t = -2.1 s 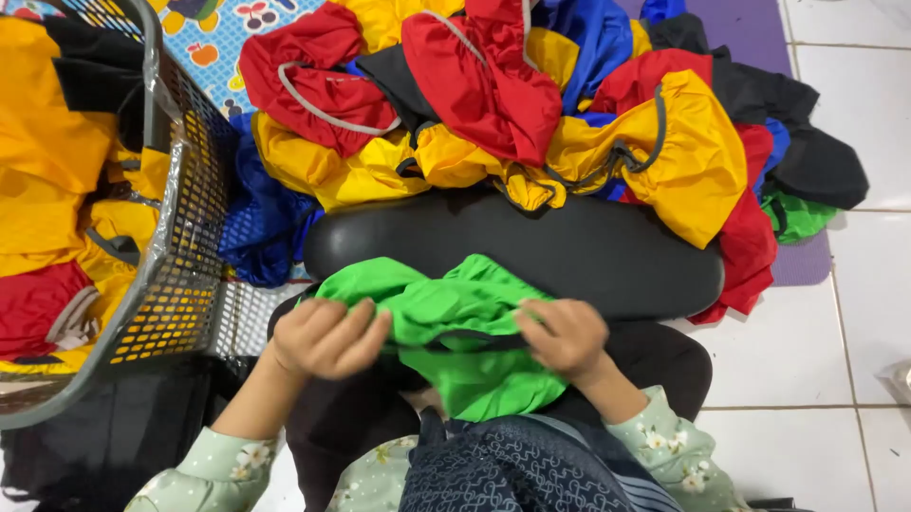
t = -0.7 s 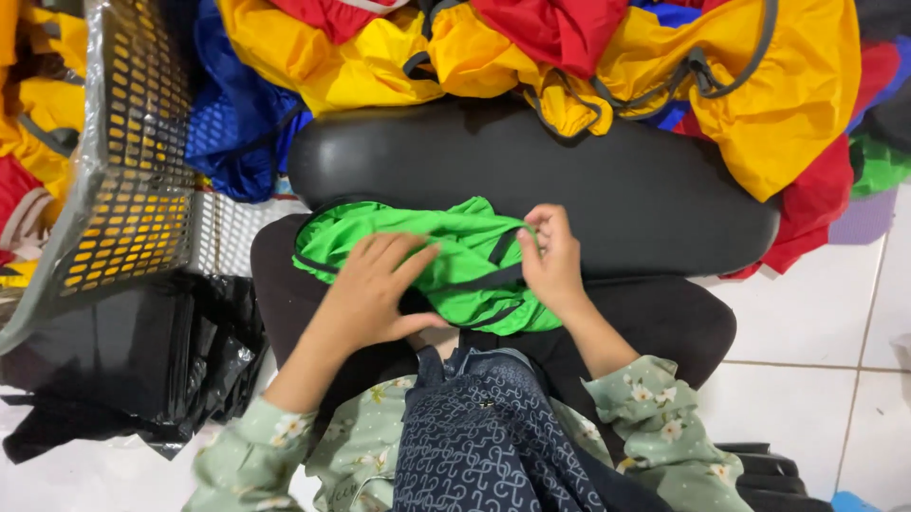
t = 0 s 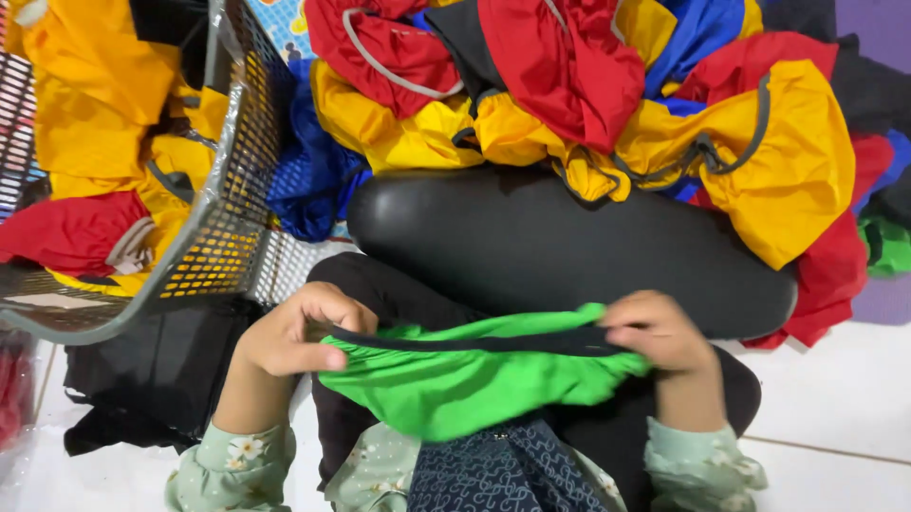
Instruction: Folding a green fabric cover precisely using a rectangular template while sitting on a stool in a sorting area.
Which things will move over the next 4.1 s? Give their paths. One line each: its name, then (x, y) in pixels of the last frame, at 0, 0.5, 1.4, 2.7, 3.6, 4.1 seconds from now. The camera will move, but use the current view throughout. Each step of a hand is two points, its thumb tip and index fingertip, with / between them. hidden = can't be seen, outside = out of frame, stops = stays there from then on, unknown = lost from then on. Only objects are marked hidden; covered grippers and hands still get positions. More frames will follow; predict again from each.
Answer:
green fabric cover: (467, 373) (443, 286) (494, 282) (571, 254) (563, 244) (552, 244)
left hand: (352, 369)/(340, 362) (339, 216)/(343, 219) (328, 197)/(336, 208) (379, 179)/(377, 186) (357, 219)/(358, 226) (336, 206)/(332, 201)
right hand: (609, 330)/(601, 336) (534, 312)/(538, 277) (725, 325)/(686, 329) (790, 276)/(795, 273) (770, 317)/(773, 319) (768, 347)/(783, 335)

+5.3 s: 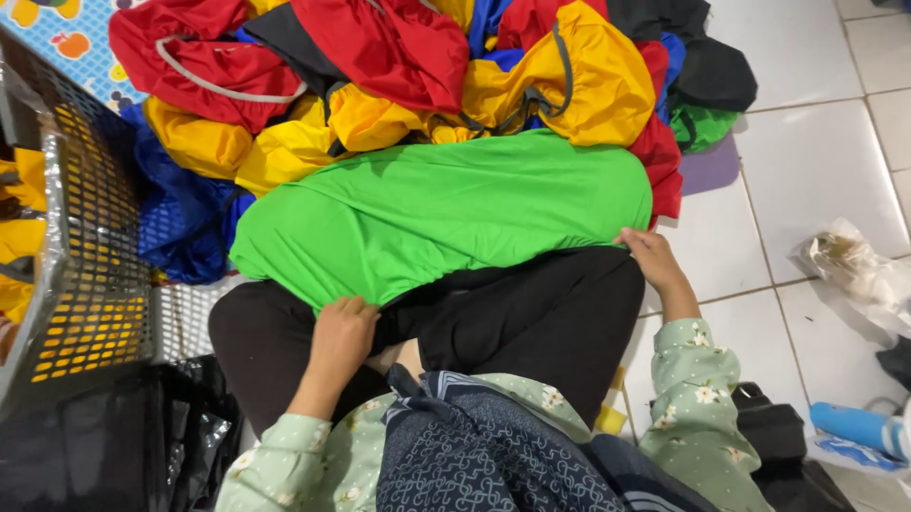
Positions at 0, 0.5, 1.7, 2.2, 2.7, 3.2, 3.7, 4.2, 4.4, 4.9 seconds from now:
green fabric cover: (441, 210) (434, 191) (441, 198) (444, 199) (451, 199) (455, 201) (448, 201) (449, 193) stops
small yellow sponge: hidden hidden hidden hidden hidden hidden (660, 284) (513, 186) (495, 189) (473, 192)
left hand: (378, 318)/(374, 315) (392, 274)/(381, 254) (262, 242)/(231, 223) (424, 270)/(424, 267) (431, 288)/(426, 281) (443, 275)/(440, 238) (450, 263)/(459, 241) (450, 245)/(440, 232) (443, 233)/(438, 225) (446, 234)/(451, 224)
right hand: (625, 228)/(614, 239) (615, 236)/(602, 233) (673, 237)/(665, 240) (497, 255)/(496, 246) (620, 316)/(627, 296) (604, 370)/(614, 348) (653, 293)/(675, 270) (507, 196)/(522, 188) (489, 200)/(506, 192) (467, 201)/(484, 196)

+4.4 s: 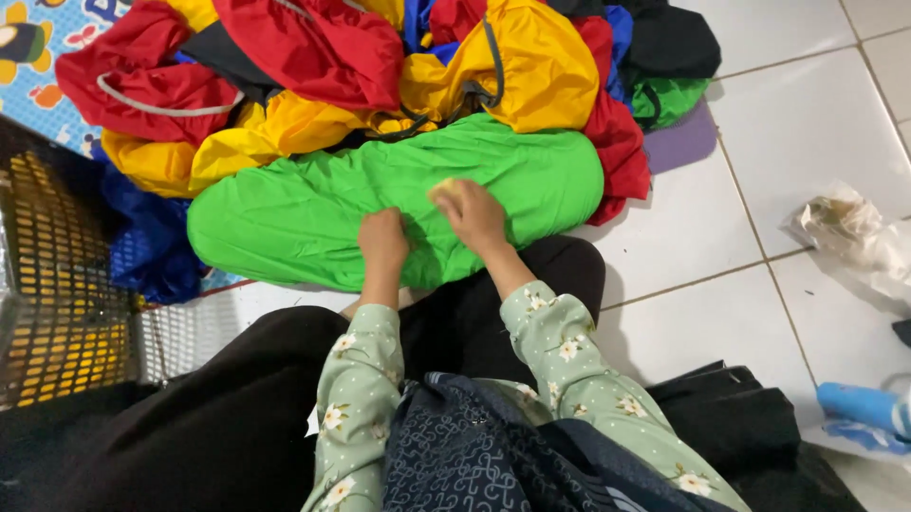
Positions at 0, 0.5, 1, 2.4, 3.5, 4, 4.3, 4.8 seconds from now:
green fabric cover: (399, 199) (400, 201) (400, 202) (380, 223) (382, 206) (382, 206) (382, 210) (393, 221)
small yellow sponge: (444, 192) (422, 197) (414, 205) (415, 208) (394, 228) (425, 205) (513, 170) (478, 183)
left hand: (403, 241)/(397, 233) (404, 241)/(408, 231) (381, 159)/(373, 148) (352, 183)/(347, 176) unknown
right hand: (439, 204)/(457, 194) (416, 207)/(435, 200) (408, 211)/(427, 204) (414, 218)/(430, 208) (399, 227)/(418, 225) (427, 211)/(440, 213) (501, 178)/(521, 180) (475, 198)/(485, 188)

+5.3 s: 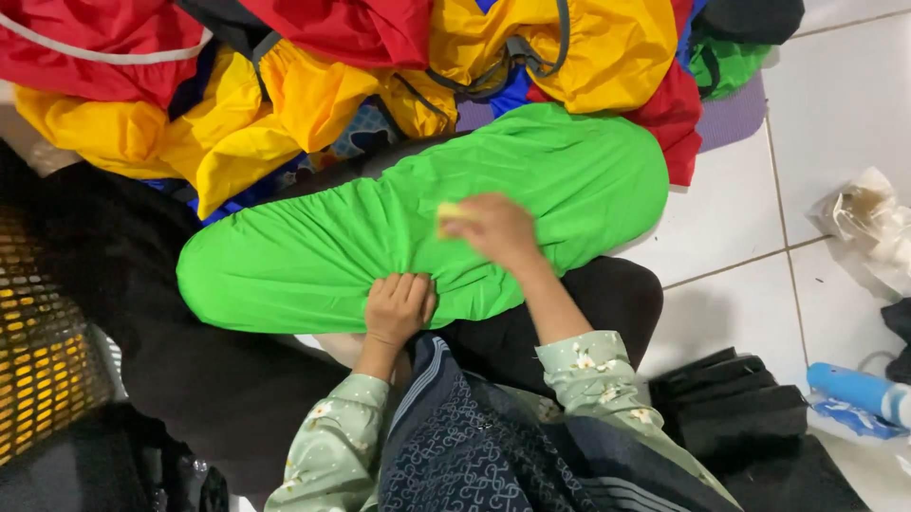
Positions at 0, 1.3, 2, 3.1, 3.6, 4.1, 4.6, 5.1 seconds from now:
green fabric cover: (424, 225) (409, 242) (386, 254) (380, 256) (392, 244) (390, 259) (427, 232) (422, 232)
small yellow sponge: (453, 219) (624, 166) (563, 179) (395, 226) (271, 234) (544, 163) (292, 200) (274, 253)
left hand: (430, 285)/(422, 281) (423, 287)/(411, 283) (224, 266)/(192, 246) (207, 260)/(200, 241) (211, 258)/(197, 244) (236, 264)/(205, 248) (264, 264)/(265, 260) (265, 272)/(263, 277)
right hand: (455, 224)/(462, 210) (601, 169)/(627, 166) (541, 187)/(565, 187) (387, 237)/(397, 230) (270, 245)/(287, 224) (524, 158)/(545, 162) (282, 215)/(293, 199) (275, 262)/(288, 247)

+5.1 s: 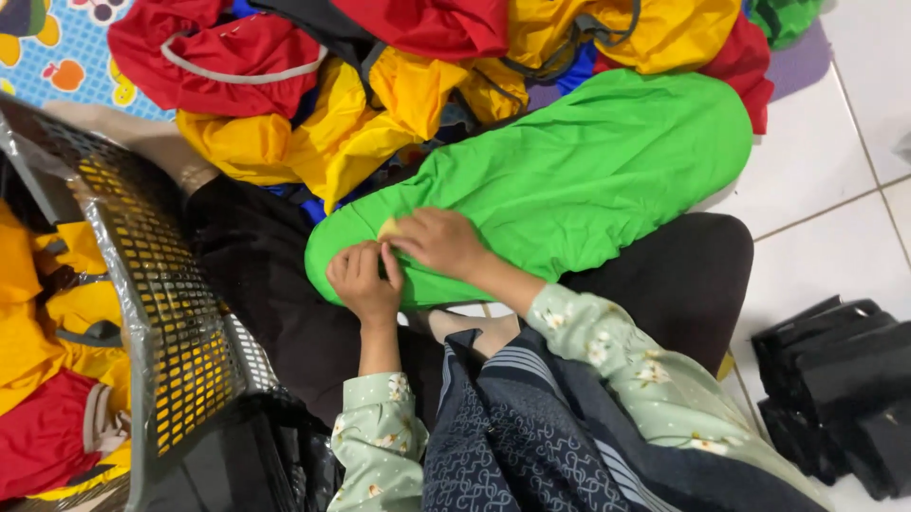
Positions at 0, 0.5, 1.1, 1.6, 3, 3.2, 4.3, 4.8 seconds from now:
green fabric cover: (534, 185) (524, 192) (525, 198) (533, 198) (541, 191) (536, 194) (529, 207) (528, 210)
small yellow sponge: (391, 229) (464, 187) (575, 188) (714, 166) (631, 115) (611, 131) (548, 183) (551, 161)
left hand: (386, 246)/(384, 252) (419, 255)/(392, 249) (392, 223)/(375, 232) (417, 224)/(401, 222) (578, 191)/(568, 152) (570, 165)/(572, 159) (574, 216)/(571, 213) (572, 217)/(568, 215)
right hand: (393, 237)/(403, 223) (473, 202)/(481, 202) (568, 211)/(577, 213) (683, 171)/(704, 172) (632, 130)/(650, 116) (617, 139)/(622, 129) (549, 178)/(553, 164) (553, 166)/(562, 158)

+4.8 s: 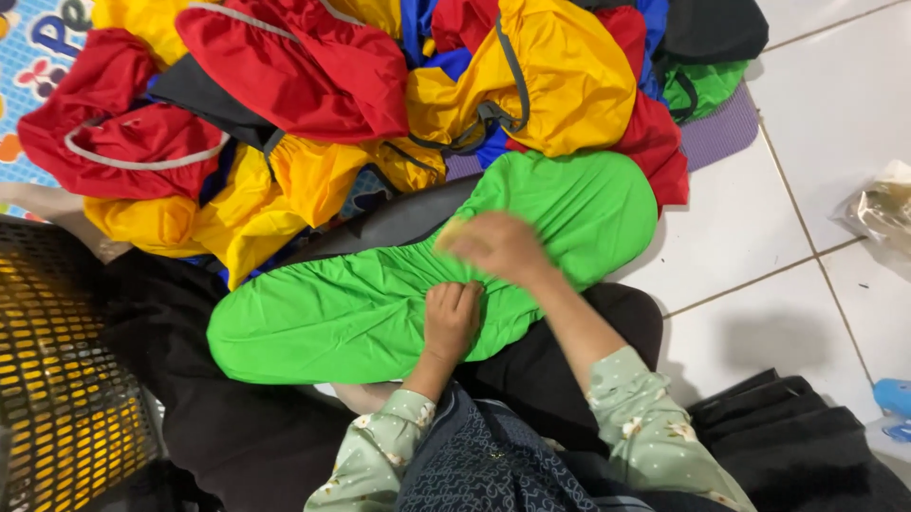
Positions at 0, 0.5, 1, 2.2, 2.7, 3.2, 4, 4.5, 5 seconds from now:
small yellow sponge: (453, 235) (555, 168) (644, 158) (613, 181) (497, 255) (543, 209) (499, 242) (613, 192) (660, 194)
right hand: (453, 241)/(465, 231) (544, 177)/(566, 173) (622, 164)/(647, 165) (593, 187)/(610, 187) (490, 265)/(515, 254) (537, 220)/(555, 214) (500, 252)/(517, 236) (600, 199)/(619, 203) (637, 194)/(659, 205)

